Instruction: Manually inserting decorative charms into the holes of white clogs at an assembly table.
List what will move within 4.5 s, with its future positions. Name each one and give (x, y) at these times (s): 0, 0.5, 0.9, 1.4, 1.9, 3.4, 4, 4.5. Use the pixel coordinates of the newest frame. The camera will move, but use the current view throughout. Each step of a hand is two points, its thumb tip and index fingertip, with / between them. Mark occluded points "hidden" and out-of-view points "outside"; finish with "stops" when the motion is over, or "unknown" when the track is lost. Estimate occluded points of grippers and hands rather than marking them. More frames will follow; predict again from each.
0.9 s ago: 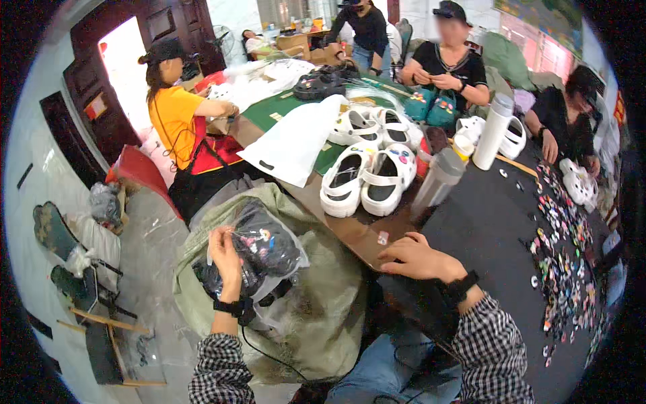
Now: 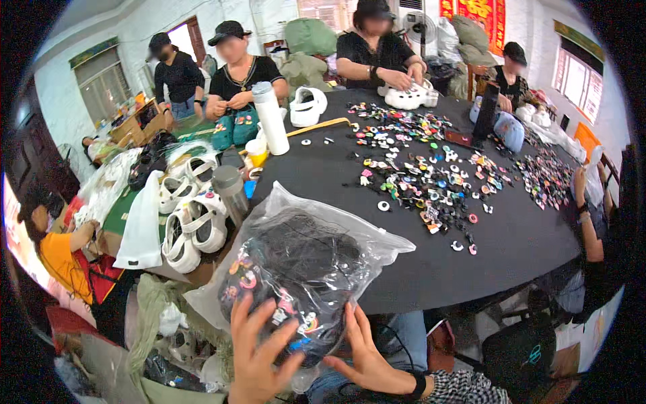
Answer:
clear plastic zip bag: (298, 278) (292, 270) (328, 268) (328, 261) (327, 255) (329, 257) (327, 280) (333, 283)
pair of black clogs with charms: (291, 283) (284, 274) (311, 259) (319, 243) (320, 240) (321, 241) (315, 271) (327, 279)
left hand: (289, 345)/(296, 324) (304, 362)/(313, 343) (254, 329)/(268, 316) (266, 315)/(268, 295) (343, 349)/(341, 350) (344, 358)/(340, 360) (424, 374)/(415, 370) (295, 355)/(298, 350)
right hand: (326, 357)/(353, 303) (399, 228)/(406, 214) (414, 310)/(412, 310) (363, 343)/(355, 346) (366, 323)/(369, 333) (366, 329)/(355, 307) (386, 273)/(378, 241) (388, 306)/(385, 272)

